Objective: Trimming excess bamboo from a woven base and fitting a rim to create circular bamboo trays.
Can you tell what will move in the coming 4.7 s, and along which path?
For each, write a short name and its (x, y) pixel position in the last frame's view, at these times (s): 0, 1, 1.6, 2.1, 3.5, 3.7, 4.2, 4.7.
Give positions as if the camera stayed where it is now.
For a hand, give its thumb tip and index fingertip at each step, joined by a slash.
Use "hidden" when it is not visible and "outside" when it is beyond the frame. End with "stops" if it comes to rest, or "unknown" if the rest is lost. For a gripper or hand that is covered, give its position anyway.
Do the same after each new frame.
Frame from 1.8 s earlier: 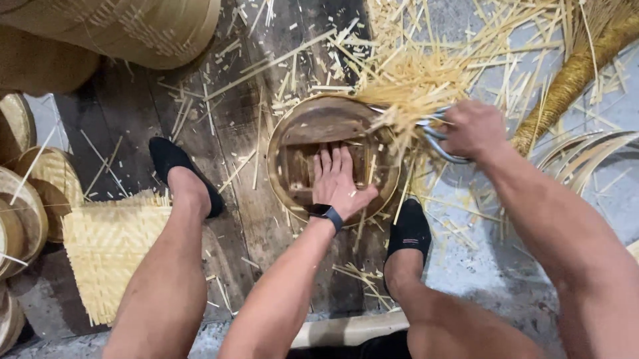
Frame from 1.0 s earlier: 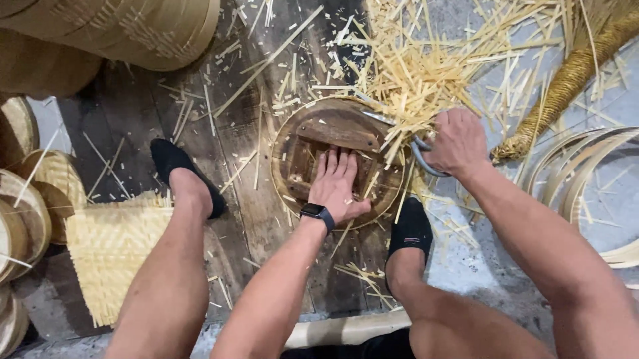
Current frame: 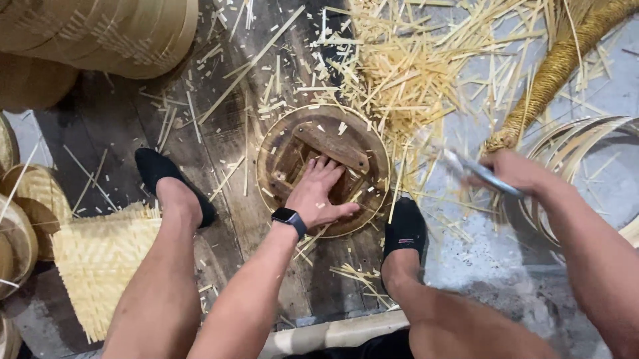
large metal scissors: (477, 170) (466, 99) stops
round wooden mold: (323, 170) (377, 157) (361, 168) (325, 170) (322, 172) (323, 171) (313, 174) (312, 177)
round woven bamboo tray: (323, 171) (336, 178) (333, 178) (327, 172) (334, 148) stops
left hand: (353, 209)/(341, 164) (364, 126)/(362, 116) (337, 116)/(328, 104) (284, 128)/(274, 126) (328, 212)/(320, 212) (314, 202)/(302, 201) (349, 205)/(298, 212) (372, 197)/(309, 219)
right hand: (464, 181)/(478, 177) (390, 169)/(395, 166) (390, 173)/(396, 172) (386, 187)/(392, 182) (398, 179)/(403, 182) (402, 185)/(408, 197) (406, 177)/(408, 190) (470, 132)/(457, 116)

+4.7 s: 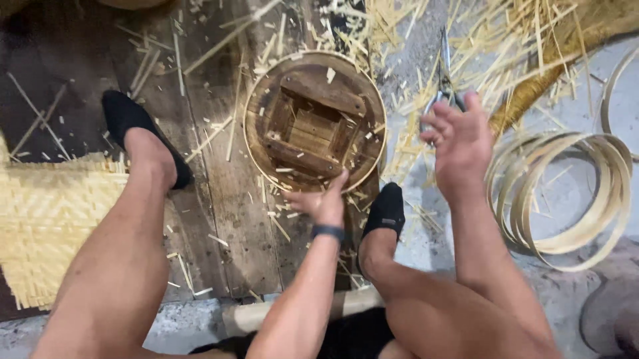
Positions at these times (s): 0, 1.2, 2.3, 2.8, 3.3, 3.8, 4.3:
round wooden mold: (315, 124) (380, 159) (314, 136) stops
round woven bamboo tray: (315, 124) (243, 56) (343, 62) hidden hidden hidden hidden
woven bamboo mat: (55, 229) (55, 229) (55, 229) (55, 229) (55, 229) (99, 250) outside
left hand: (348, 178)/(282, 194) (136, 34)/(149, 51) (292, 152)/(305, 130) unknown
right hand: (453, 115)/(444, 100) (394, 152)/(366, 145) (385, 189)/(386, 185) (389, 187)/(390, 183) (391, 187)/(390, 184) (407, 180)/(412, 166) (420, 166)/(417, 161)

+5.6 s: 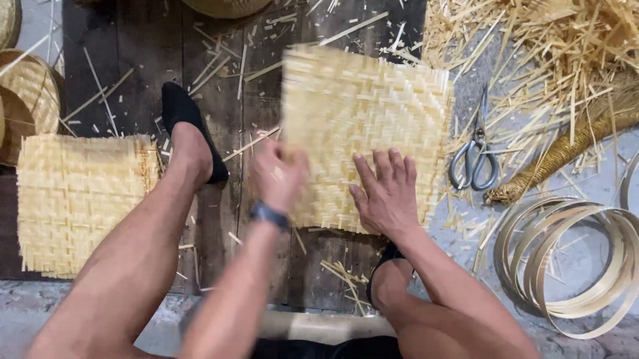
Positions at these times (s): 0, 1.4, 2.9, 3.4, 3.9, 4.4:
bamboo rim hoop: (585, 274) (625, 289) (484, 343) (413, 126) (363, 114) (364, 130)
left hand: (306, 159)/(297, 160) (299, 141)/(283, 127) (341, 136)/(367, 213) (263, 79)/(285, 101) (255, 115)/(270, 98) (295, 137)/(290, 125)
right hand: (354, 190)/(359, 159) (569, 295)/(575, 288) (384, 199)/(444, 196) (638, 107)/(566, 109) (468, 130)/(478, 115) (436, 139)/(443, 118)

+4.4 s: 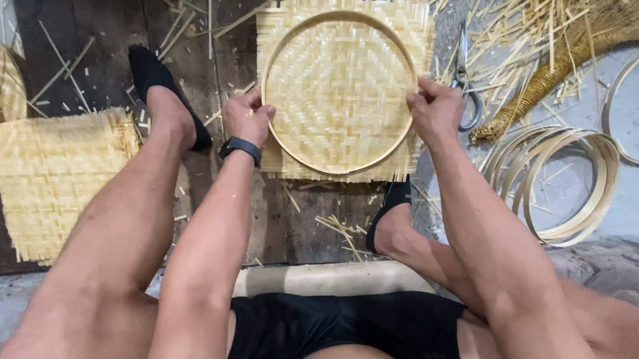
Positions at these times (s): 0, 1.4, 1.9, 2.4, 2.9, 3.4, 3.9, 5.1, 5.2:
large metal scissors: (462, 82) (462, 82) (462, 82) (462, 82) (462, 82) (462, 82) (462, 82) (446, 102) (441, 113)
woven bamboo mat: (342, 92) (342, 92) (349, 89) (343, 99) (341, 103) (339, 91) (319, 103) (336, 105) (336, 106)
bamboo rim hoop: (339, 94) (343, 100) (348, 101) (343, 103) (340, 106) (338, 93) (319, 105) (335, 101) (334, 102)
left hand: (269, 110)/(263, 98) (281, 84)/(270, 67) (344, 20)/(347, 15) (342, 16)/(335, 33) (294, 37)/(285, 53) (251, 44)/(258, 68) (238, 80)/(264, 85) (371, 124)/(370, 71) (371, 125)/(373, 74)
right hand: (412, 96)/(417, 74) (375, 122)/(390, 96) (333, 123)/(333, 98) (376, 6)/(378, 21) (395, 35)/(392, 66) (522, 18)/(499, 45) (400, 87)/(384, 98) (440, 132)/(458, 119) (440, 142)/(448, 134)

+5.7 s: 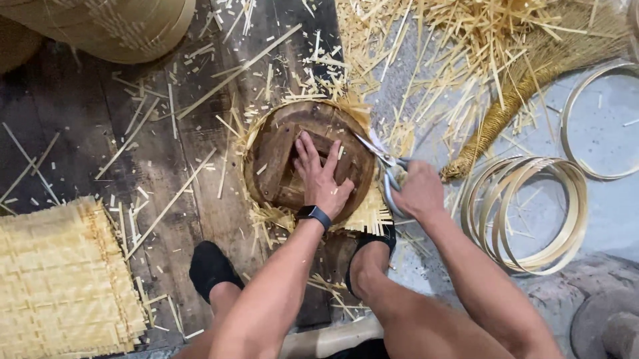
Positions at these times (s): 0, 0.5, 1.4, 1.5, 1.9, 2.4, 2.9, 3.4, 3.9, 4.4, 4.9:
large metal scissors: (387, 163) (384, 144) (375, 136) (380, 138) (370, 135) (380, 134) (380, 132) (369, 134) (373, 130) (349, 131) (352, 127)
round wooden mold: (312, 165) (308, 164) (304, 171) (301, 169) (303, 172) (302, 172) (301, 176) (296, 174) stops
woven bamboo mat: (315, 169) (310, 167) (301, 175) (297, 173) (299, 176) (298, 175) (297, 177) (291, 175) (294, 170) stops
bamboo rim hoop: (312, 165) (307, 164) (303, 171) (299, 170) (302, 173) (301, 173) (299, 177) (294, 176) stops
left hand: (348, 181)/(338, 139) (342, 189)/(339, 142) (305, 217)/(335, 179) (322, 208)/(317, 165) (335, 202)/(313, 157) (317, 218)/(318, 170) (294, 213)/(319, 182) (333, 179)/(295, 140) (328, 205)/(330, 154) (307, 217)/(334, 174) (338, 191)/(308, 157)
right hand: (388, 183)/(409, 167) (384, 154)/(407, 146) (384, 149)/(400, 139) (390, 147)/(402, 140) (384, 144)/(394, 129) (388, 147)/(401, 143) (385, 141)/(407, 135) (376, 144)/(391, 132) (379, 142)/(392, 129) (359, 143)/(382, 124) (366, 138)/(381, 126)

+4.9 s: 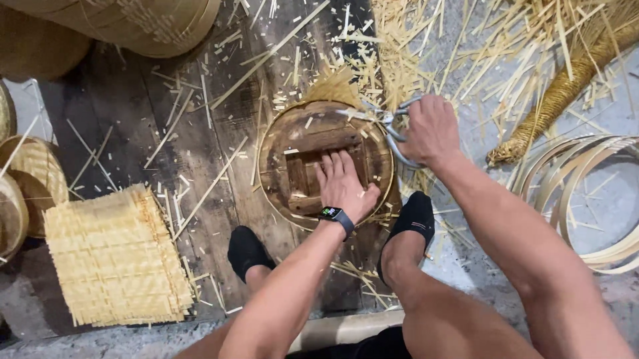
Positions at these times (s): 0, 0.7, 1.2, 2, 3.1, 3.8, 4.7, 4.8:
large metal scissors: (386, 120) (426, 120) (420, 126) (464, 106) (462, 115) stops
round wooden mold: (326, 166) (333, 166) (331, 166) (336, 171) (328, 168) (331, 154) (408, 188) (409, 184)
woven bamboo mat: (326, 164) (333, 166) (331, 166) (336, 171) (328, 168) (331, 154) (296, 111) (265, 101)
bamboo rim hoop: (326, 166) (333, 166) (331, 166) (336, 171) (328, 168) (331, 154) (296, 111) (265, 101)
left hand: (371, 188)/(340, 151) (349, 218)/(355, 171) (327, 223)/(352, 182) (354, 113)/(349, 105) (275, 139)/(269, 136) (318, 219)/(311, 217) (235, 139)/(242, 123) (179, 121)/(210, 134)
right hand: (404, 131)/(421, 116) (433, 128)/(456, 123) (430, 136)/(449, 126) (443, 152)/(463, 132) (390, 184)/(392, 185) (393, 180)/(399, 182) (459, 165)/(424, 145) (447, 169)/(409, 156)

